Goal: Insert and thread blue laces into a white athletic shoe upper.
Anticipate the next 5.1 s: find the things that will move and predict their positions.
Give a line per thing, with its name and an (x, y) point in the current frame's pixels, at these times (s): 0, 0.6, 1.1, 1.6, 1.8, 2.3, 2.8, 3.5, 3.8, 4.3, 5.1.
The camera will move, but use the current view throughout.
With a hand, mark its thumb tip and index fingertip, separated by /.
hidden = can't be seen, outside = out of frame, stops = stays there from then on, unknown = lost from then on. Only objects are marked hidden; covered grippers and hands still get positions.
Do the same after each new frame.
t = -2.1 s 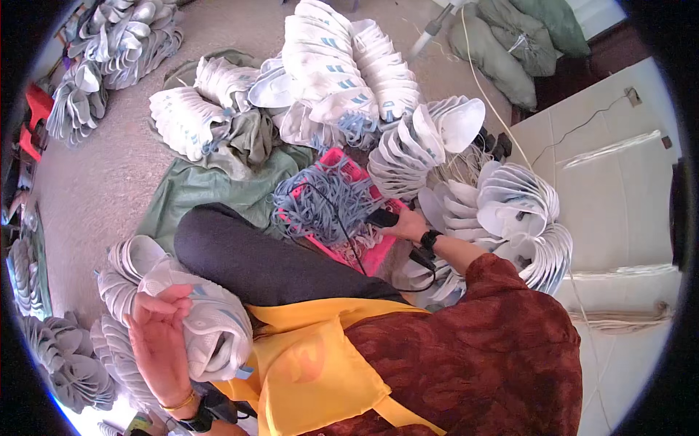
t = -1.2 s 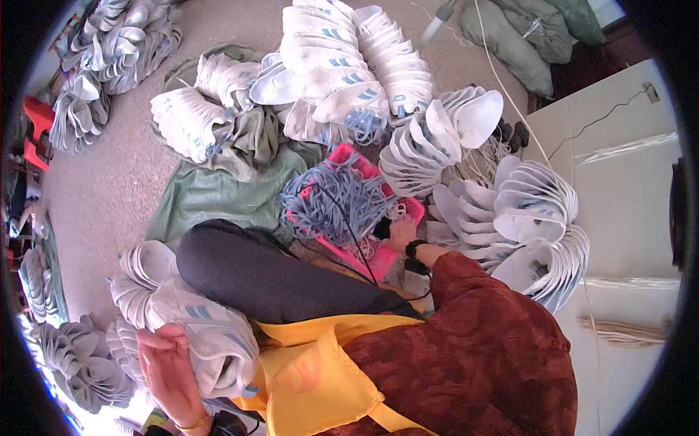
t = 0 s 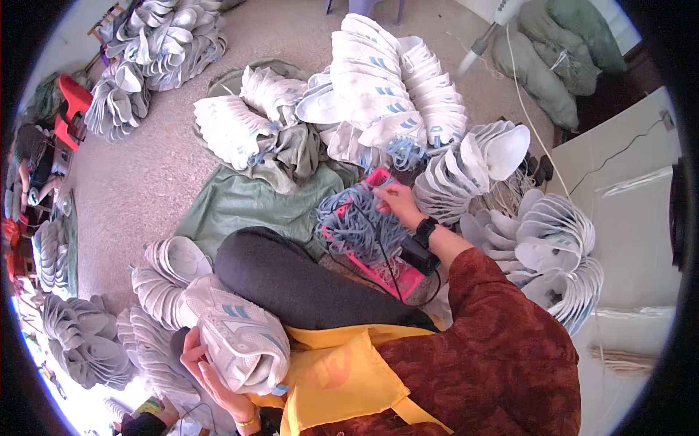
blue shoelace: (374, 194) (300, 166) (153, 373) (178, 313) (150, 296) (28, 196) hidden (194, 347) (202, 298) (255, 334) (251, 324)
left hand: (200, 364)/(208, 350) (199, 348)/(201, 347) (173, 370)/(153, 345) (108, 366)/(102, 365) (109, 367)/(97, 360) (130, 362)/(126, 364) (143, 374)/(138, 374) (191, 354)/(180, 356) (231, 352)/(214, 356) (270, 367)/(247, 370) (244, 351)/(234, 361)
right hand: (378, 191)/(378, 194) (263, 110)/(261, 116) (153, 378)/(163, 371) (252, 261)/(253, 254) (231, 194)/(232, 194) unknown

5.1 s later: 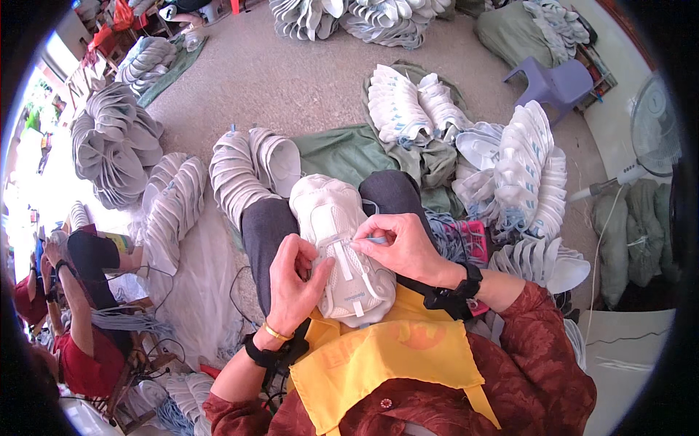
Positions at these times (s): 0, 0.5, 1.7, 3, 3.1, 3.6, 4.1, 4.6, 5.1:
blue shoelace: (369, 240) (368, 238) (353, 238) (358, 212) (358, 208) (349, 243) (338, 244) (339, 242) (329, 243)
left hand: (328, 259)/(311, 260) (332, 260)/(312, 257) (333, 256)/(326, 248) (327, 248)/(323, 242) (323, 250)/(321, 244) (263, 273)/(259, 271) (289, 271)/(288, 259) (277, 267)/(278, 267) (200, 270)/(199, 270)
right hand: (358, 243)/(361, 239) (358, 239)/(361, 237) (347, 241)/(349, 235) (380, 183)/(375, 179) (379, 172)/(374, 168) (433, 158)/(420, 147) (381, 234)/(373, 221) (403, 219)/(401, 214) (448, 201)/(442, 200)

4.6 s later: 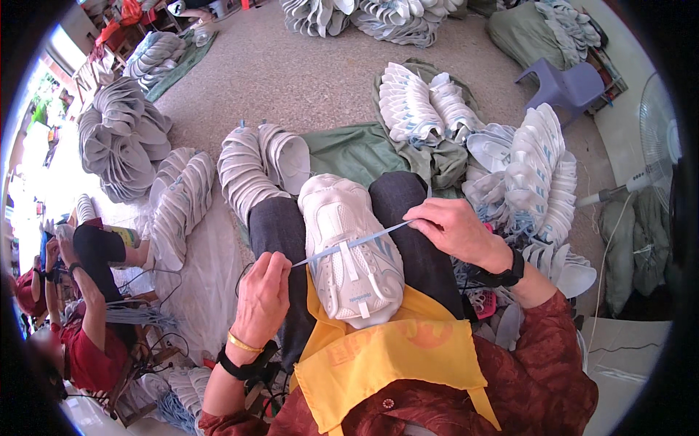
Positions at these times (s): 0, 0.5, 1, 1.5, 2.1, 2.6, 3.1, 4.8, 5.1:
blue shoelace: (347, 245) (337, 245) (344, 242) (307, 255) (331, 251) (336, 245) (344, 257) (321, 263) (337, 258)
left hand: (284, 268)/(285, 269) (207, 269)/(205, 269) (125, 285)/(123, 285) (86, 323)/(77, 318) (98, 332)/(91, 328) (107, 330)/(104, 328) (117, 336)/(115, 336) (76, 314)/(76, 313) (87, 282)/(88, 281)
right hand: (414, 223)/(411, 218) (458, 206)/(453, 204) (533, 185)/(526, 180) (535, 171)/(532, 165) (425, 223)/(421, 219) (520, 174)/(514, 170) (567, 122)/(562, 109) (577, 157)/(577, 158) (589, 153)/(583, 152)

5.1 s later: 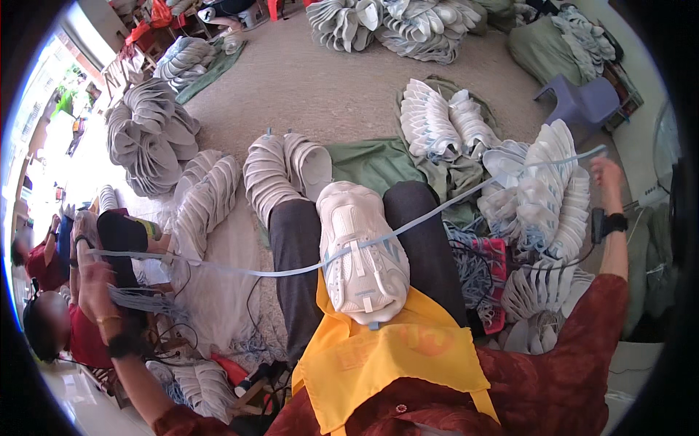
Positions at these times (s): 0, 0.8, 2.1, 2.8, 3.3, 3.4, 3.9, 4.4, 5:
blue shoelace: (352, 249) (360, 246) (364, 242) stops
left hand: (113, 250)/(114, 249) (320, 271)/(314, 267) (339, 243)/(331, 241) (342, 234)/(333, 233) (339, 240)/(335, 236) (344, 240)/(344, 234) (339, 238)/(331, 235) (352, 253)/(341, 240) (371, 251)/(350, 233)
right hand: (606, 175)/(600, 175) (401, 225)/(391, 216) (380, 233)/(378, 224) (382, 232)/(381, 222) (381, 232)/(379, 223) (381, 231)/(380, 222) (382, 231)/(385, 225) (386, 258)/(388, 236) (392, 249)/(386, 237)

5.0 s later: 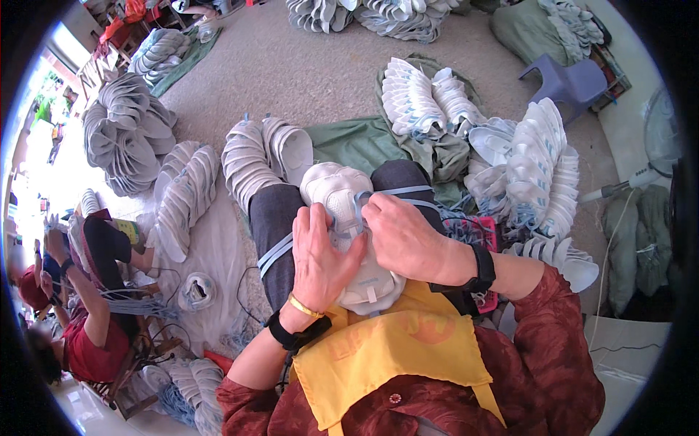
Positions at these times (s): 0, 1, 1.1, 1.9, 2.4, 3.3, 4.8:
blue shoelace: (349, 231) (357, 223) (358, 222) (360, 207) (360, 215) (342, 225) (347, 225)
left hand: (355, 238)/(331, 221) (355, 244)/(328, 229) (355, 244)/(327, 229) (363, 240)/(366, 218) (343, 252)/(349, 236) (346, 273)/(332, 241) (333, 242)/(333, 225)
right hand: (378, 234)/(370, 222) (380, 226)/(377, 224) (379, 225)/(376, 224) (373, 225)/(373, 220) (370, 224)/(371, 212) (356, 250)/(349, 240) (358, 241)/(352, 230)

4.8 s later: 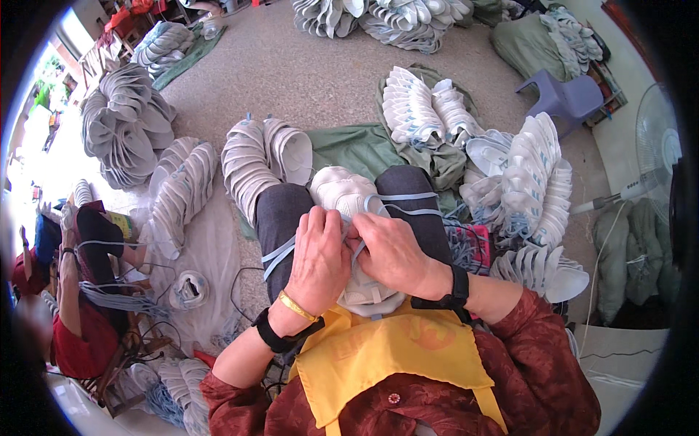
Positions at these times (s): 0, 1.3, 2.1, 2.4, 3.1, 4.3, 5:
white athletic shoe upper: (356, 242) (353, 242) (352, 243) (351, 243) (351, 243) (361, 245) (373, 251)
blue shoelace: (353, 227) (350, 225) (348, 224) (347, 224) (349, 223) (381, 259) (383, 232)
left hand: (339, 242)/(339, 225) (340, 240)/(334, 238) (342, 241)/(327, 247) (346, 242)/(334, 244) (340, 241)/(332, 245) (337, 238)/(334, 236) (366, 227)/(359, 224)
right hand: (363, 242)/(357, 231) (364, 246)/(356, 236) (360, 244)/(357, 237) (361, 242)/(358, 236) (368, 246)/(363, 237) (443, 314)/(448, 302) (415, 204)/(397, 206)

